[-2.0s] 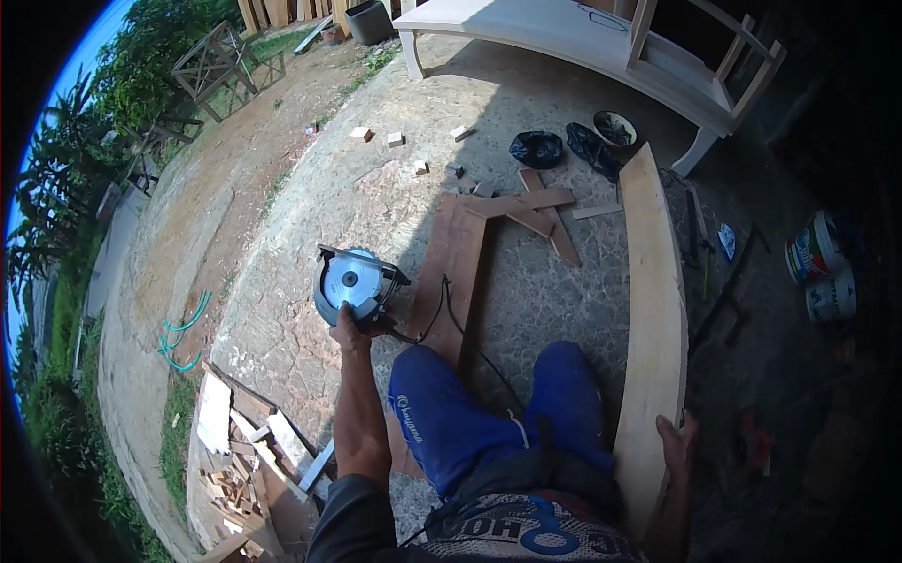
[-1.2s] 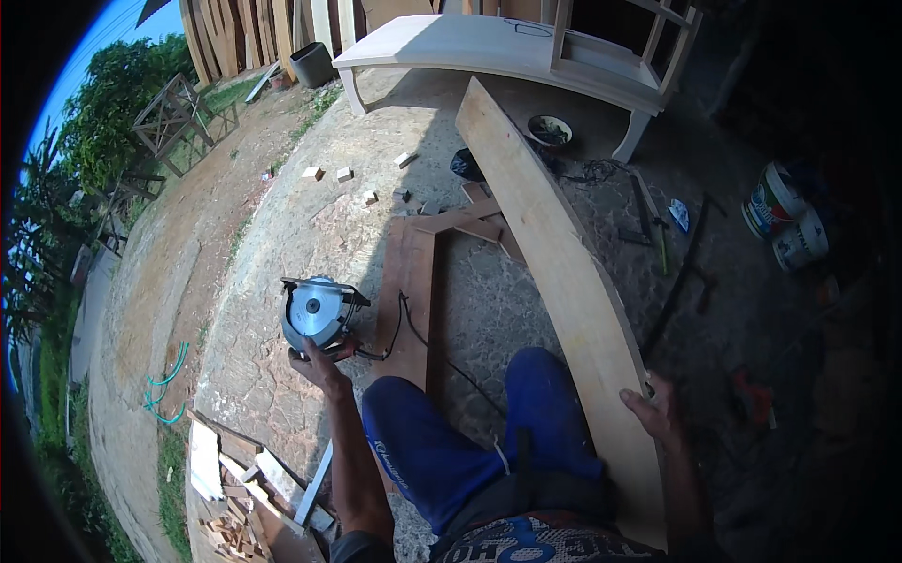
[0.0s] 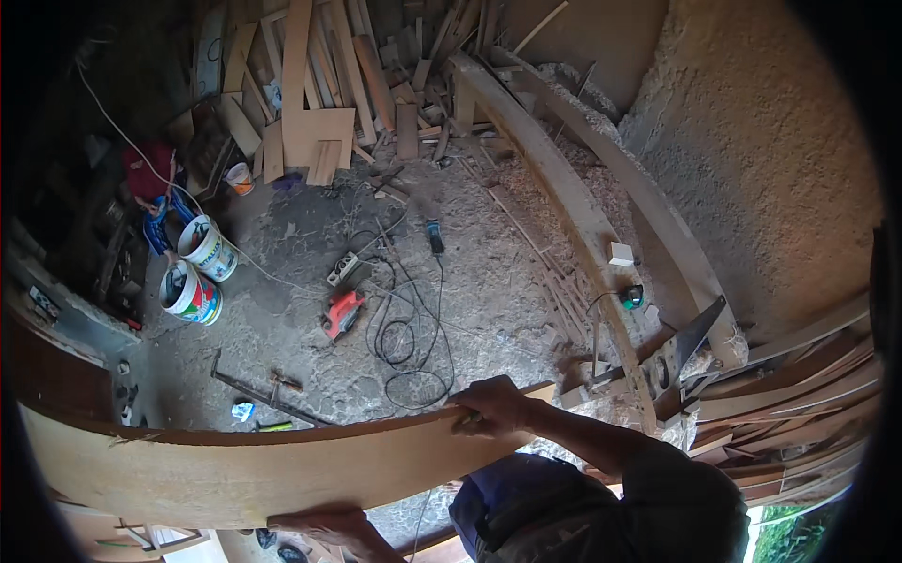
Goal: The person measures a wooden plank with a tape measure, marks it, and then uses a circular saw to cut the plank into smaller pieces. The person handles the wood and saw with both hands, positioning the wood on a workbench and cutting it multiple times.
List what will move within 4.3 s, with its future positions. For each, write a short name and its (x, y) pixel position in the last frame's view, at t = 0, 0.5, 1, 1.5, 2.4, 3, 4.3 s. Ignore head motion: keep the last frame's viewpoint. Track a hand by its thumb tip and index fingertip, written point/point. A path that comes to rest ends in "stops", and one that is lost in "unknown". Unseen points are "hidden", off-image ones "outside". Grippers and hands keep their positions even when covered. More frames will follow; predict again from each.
long light wooden plank: (268, 476) (442, 221) (548, 194) (533, 151) (544, 159) (540, 160) (539, 165)
green carpenter pencil: (469, 419) (610, 342) hidden hidden (604, 261) (595, 259) (608, 275)
left hand: (308, 496)/(264, 516) (443, 271)/(455, 266) (553, 244)/(554, 262) (526, 170)/(532, 186) (533, 155)/(534, 166) (523, 158)/(528, 171) (523, 236)/(524, 252)
right hand: (455, 434)/(450, 405) (597, 340)/(598, 337) (612, 265)/(616, 274) (579, 186)/(586, 203) (598, 260)/(605, 249) (583, 256)/(583, 259) (604, 283)/(607, 266)

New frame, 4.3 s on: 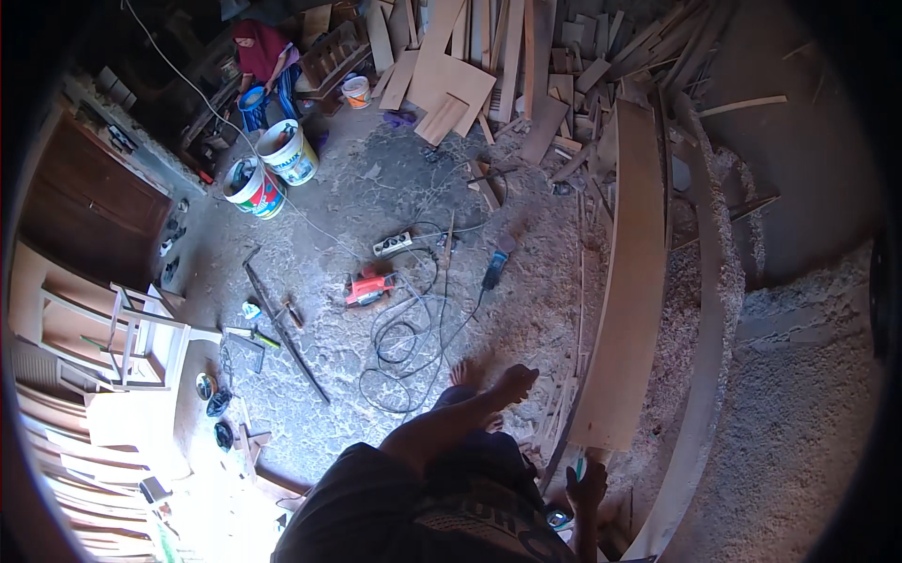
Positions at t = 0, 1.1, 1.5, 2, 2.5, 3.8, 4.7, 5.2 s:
wooden saw guide with metal bar: (483, 183) (483, 183) (483, 183) (483, 183) (483, 181) (444, 479) (423, 546) (447, 455)
left hand: (539, 371)/(531, 381) (401, 347)/(404, 354) (424, 288)/(429, 294) (465, 350)/(471, 361) (448, 295)/(450, 309) (453, 446)/(461, 456) (430, 512)/(447, 528) (436, 444)/(448, 452)
right hand: (568, 471)/(589, 458) (535, 285)/(533, 287) (554, 240)/(552, 238) (496, 208)/(495, 206) (494, 215)/(496, 214) (417, 359)/(406, 370) (334, 320)/(338, 319) (303, 507)/(304, 508)

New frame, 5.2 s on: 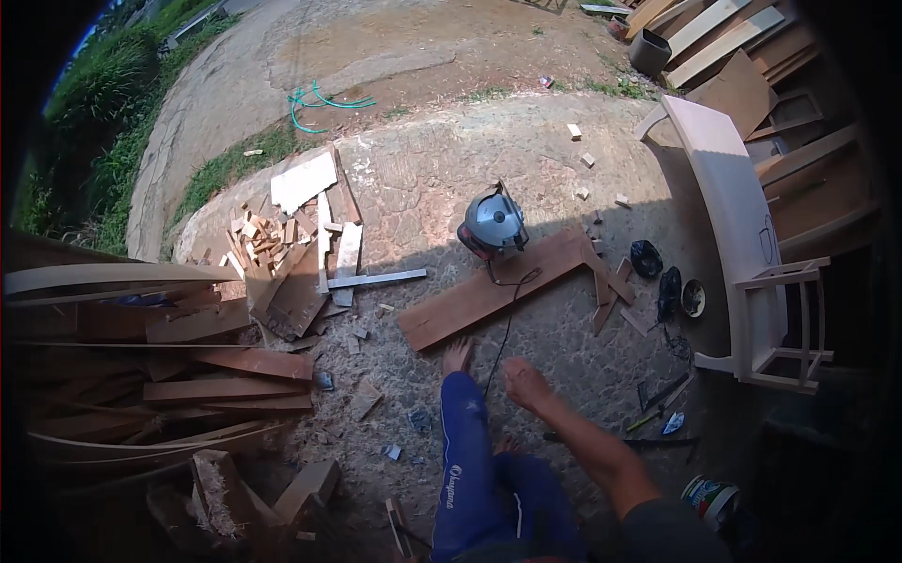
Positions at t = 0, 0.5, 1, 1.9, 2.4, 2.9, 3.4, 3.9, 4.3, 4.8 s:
red circular saw: (493, 225) (496, 219) (503, 203) (655, 507) hidden hidden hidden hidden hidden hidden
wooden saw guide with metal bar: (399, 528) hidden hidden (397, 351) (780, 393) hidden hidden hidden hidden outside
left hand: (415, 555)/(400, 545) (398, 545)/(382, 541) (389, 548)/(373, 546) (377, 386)/(365, 361) (739, 398)/(715, 407) unknown
right hand: (506, 375)/(504, 365) (477, 253)/(470, 233) (492, 237)/(474, 216) (602, 514)/(618, 496) outside unknown

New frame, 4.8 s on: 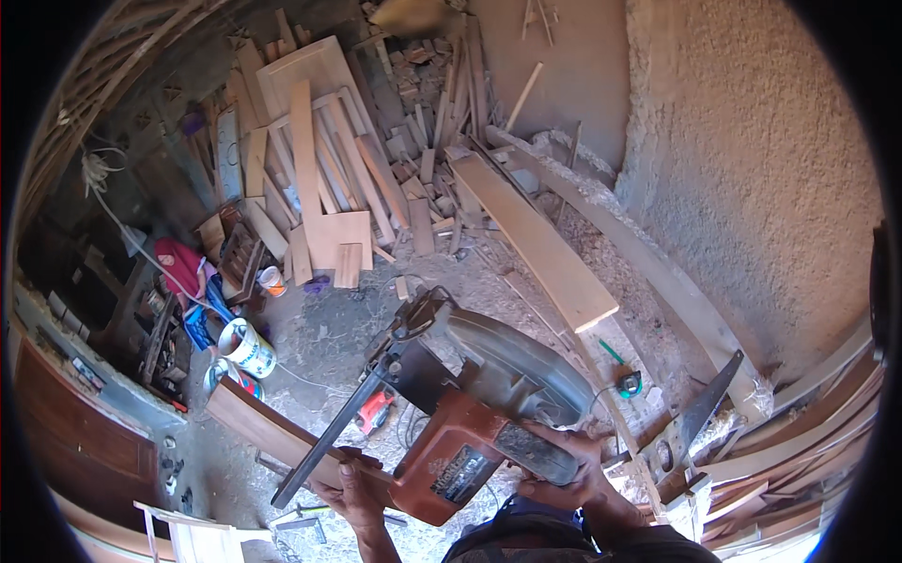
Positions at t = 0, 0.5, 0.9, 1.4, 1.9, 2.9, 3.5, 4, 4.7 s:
red circular saw: (479, 408) (557, 361) (571, 326) (572, 306) (592, 330) (589, 330) stops
wooden saw guide with metal bar: (310, 450) (433, 374) (488, 332) (494, 316) (546, 341) (560, 335) (561, 328) stops
left hand: (345, 466)/(333, 451) (461, 387)/(452, 381) (509, 342)/(500, 342) (516, 323)/(509, 324) (567, 355)/(552, 355) (571, 342)/(556, 346) (567, 342)/(557, 337) stops
right hand: (519, 489)/(521, 423) (572, 428)/(578, 369) (577, 372)/(588, 332) (581, 352)/(588, 311) (602, 362)/(608, 331) (599, 349)/(604, 327) (598, 348)/(601, 336) stops

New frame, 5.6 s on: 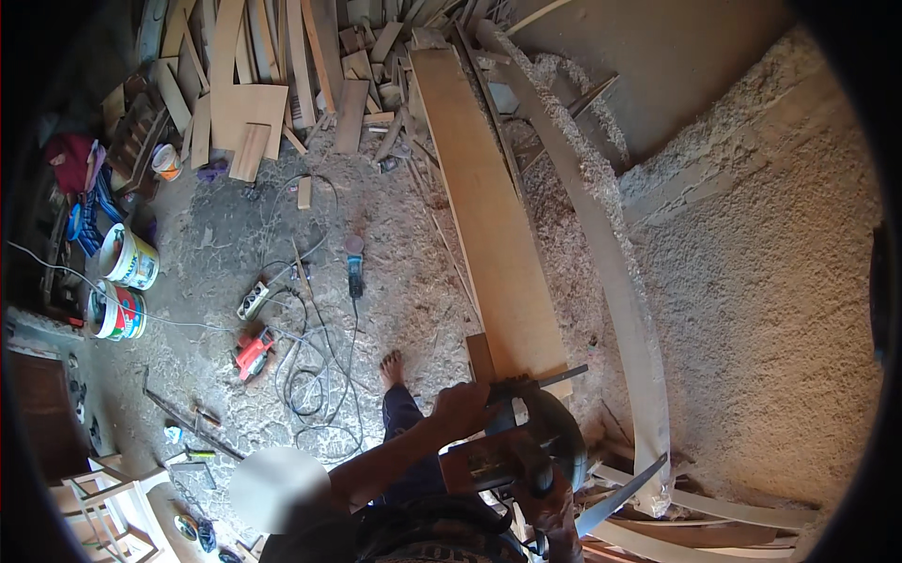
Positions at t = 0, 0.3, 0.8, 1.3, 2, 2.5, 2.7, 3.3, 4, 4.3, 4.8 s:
red circular saw: (519, 443) (516, 443) (517, 441) (518, 441) (519, 448) (516, 446) (515, 444) (515, 423) (504, 391) (499, 373) (490, 341)
wooden saw guide with metal bar: (485, 380) (484, 374) (483, 378) (483, 374) (493, 394) (494, 389) (493, 388) (484, 368) (477, 337) (471, 321) (463, 285)
left hand: (495, 412)/(483, 394) (479, 408)/(493, 401) (493, 413)/(480, 397) (475, 413)/(485, 402) (464, 361)/(507, 320) (465, 356)/(507, 319) (469, 351)/(507, 319) (475, 320)/(498, 292) (470, 304)/(490, 288) (464, 300)/(488, 286) (423, 366)/(430, 365)
right hand: (514, 489)/(531, 451) (512, 486)/(528, 443) (510, 488)/(530, 447) (510, 490)/(531, 447) (521, 492)/(531, 480) (517, 491)/(530, 452) (518, 491)/(527, 462) (511, 472)/(521, 459) (497, 438)/(510, 424) (493, 417)/(503, 408) (480, 374)/(493, 361)

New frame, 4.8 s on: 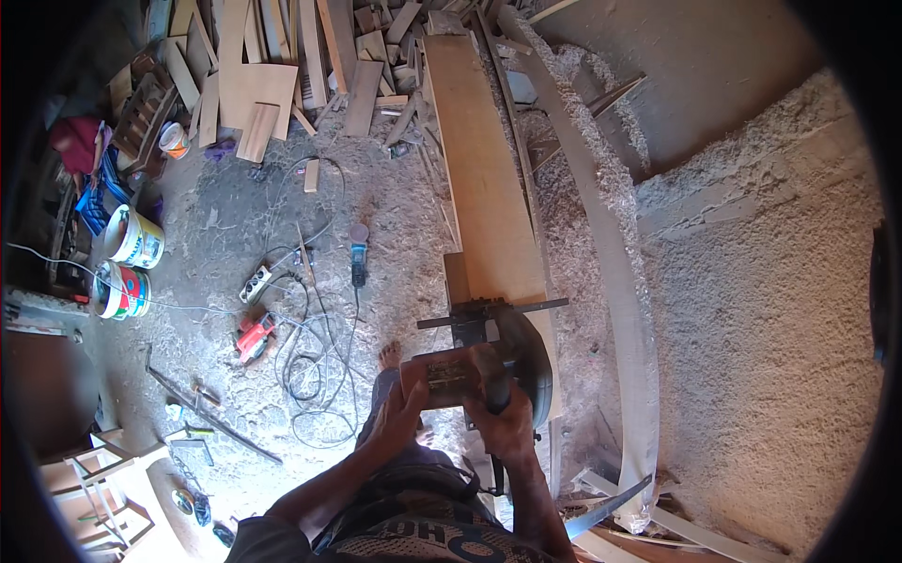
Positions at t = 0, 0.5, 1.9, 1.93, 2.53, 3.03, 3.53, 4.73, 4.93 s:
red circular saw: (482, 363) (478, 312) (448, 174) (449, 169) (442, 126) (437, 101) (432, 70) (426, 42) (425, 40)
wooden saw guide with metal bar: (459, 303) (452, 252) (432, 130) (433, 126) (430, 90) (426, 70) (421, 47) (415, 27) (415, 26)
left hand: (413, 382)/(422, 378) (409, 324)/(423, 321) (391, 179)/(402, 184) (391, 174)/(402, 179) (387, 129)/(398, 135) (383, 104)/(395, 111) (384, 72)/(394, 80) (384, 45)/(390, 55) (384, 42)/(390, 54)
right hand: (467, 399)/(483, 384) (458, 343)/(474, 332) (432, 181)/(448, 178) (432, 177)/(448, 174) (424, 130)/(438, 128) (419, 102)/(433, 101) (415, 72)/(428, 74) (412, 42)/(424, 48) (412, 42)/(425, 47)

